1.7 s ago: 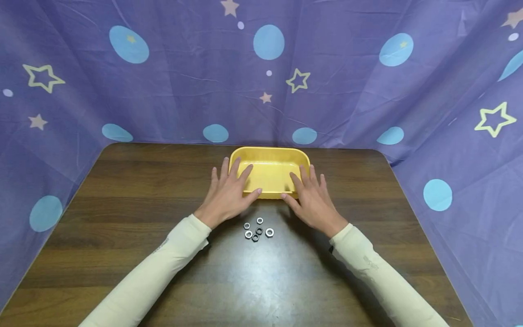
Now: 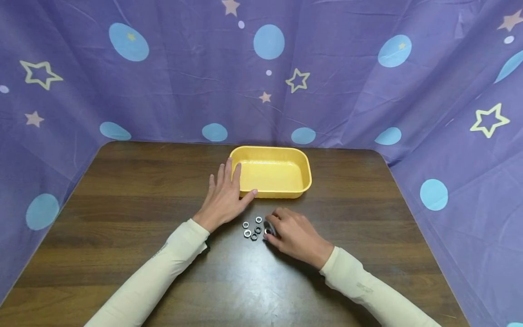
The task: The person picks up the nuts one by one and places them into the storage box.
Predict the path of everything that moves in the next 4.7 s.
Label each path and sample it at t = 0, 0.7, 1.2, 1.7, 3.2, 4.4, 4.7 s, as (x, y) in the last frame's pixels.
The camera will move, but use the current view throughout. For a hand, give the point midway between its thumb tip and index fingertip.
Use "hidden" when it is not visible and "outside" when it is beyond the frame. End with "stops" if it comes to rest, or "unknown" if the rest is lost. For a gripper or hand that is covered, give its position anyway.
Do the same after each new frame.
large silver hex nut: (267, 232) (270, 231) (277, 212) (282, 190) (276, 172) stops
right hand: (259, 228) (264, 232) (271, 213) (277, 193) (269, 171) (269, 171) (277, 171)

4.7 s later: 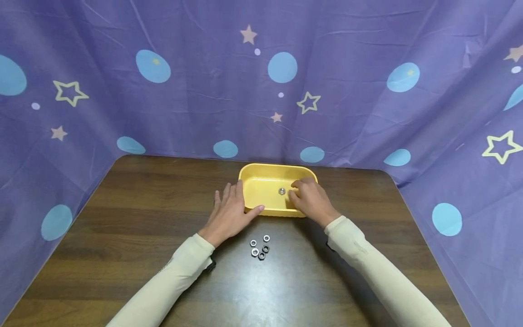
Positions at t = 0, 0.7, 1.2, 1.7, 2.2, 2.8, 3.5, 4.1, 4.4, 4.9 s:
left hand: (246, 192) (245, 192) (241, 198) (238, 213) (245, 236) (246, 242) (248, 242) (247, 245) (245, 244) (246, 235)
right hand: (286, 189) (303, 193) (306, 190) stops

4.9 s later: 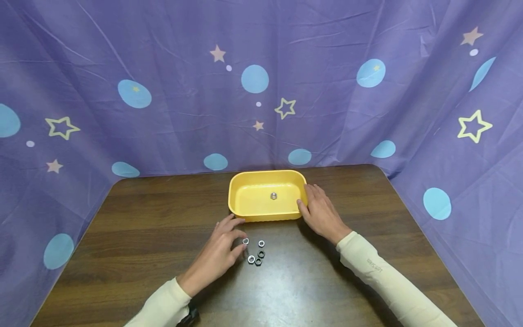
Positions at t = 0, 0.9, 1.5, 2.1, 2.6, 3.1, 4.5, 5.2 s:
small silver hex nut: (245, 241) (255, 219) (257, 209) (260, 202) (262, 199) (265, 195) (266, 200) (267, 200)
left hand: (240, 243) (250, 221) (251, 211) (254, 203) (257, 199) (259, 195) (257, 204) (257, 204)

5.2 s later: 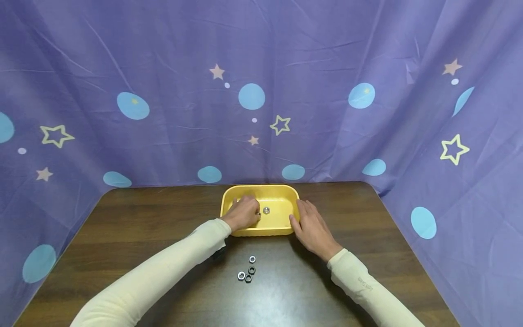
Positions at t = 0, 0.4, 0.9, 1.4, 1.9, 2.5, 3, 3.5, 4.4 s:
left hand: (249, 218) (250, 217) (244, 218) (246, 217) (241, 215) (232, 219) (225, 214) stops

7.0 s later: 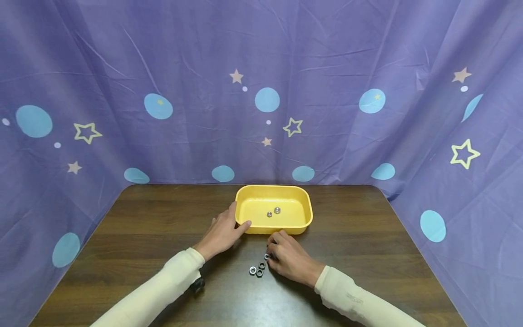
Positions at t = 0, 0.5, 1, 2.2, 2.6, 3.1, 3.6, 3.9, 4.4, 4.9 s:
small silver hex nut: (266, 256) (285, 256) (301, 249) (289, 208) (288, 205) (285, 204) (281, 203) (279, 203) (270, 200) (267, 205)
right hand: (263, 257) (280, 257) (297, 252) (286, 210) (284, 206) (281, 205) (278, 204) (275, 204) (270, 204) (266, 206)

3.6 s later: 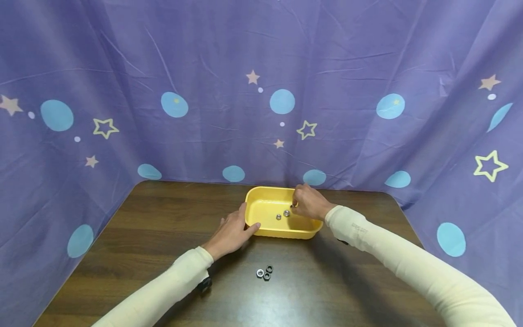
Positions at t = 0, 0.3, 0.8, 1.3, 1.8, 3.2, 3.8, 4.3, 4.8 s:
small silver hex nut: (292, 206) (290, 206) (280, 203) (277, 207) (275, 208) stops
right hand: (288, 207) (285, 207) (279, 207) (276, 209) (273, 211) (279, 209) (294, 215) (304, 220) (309, 217)

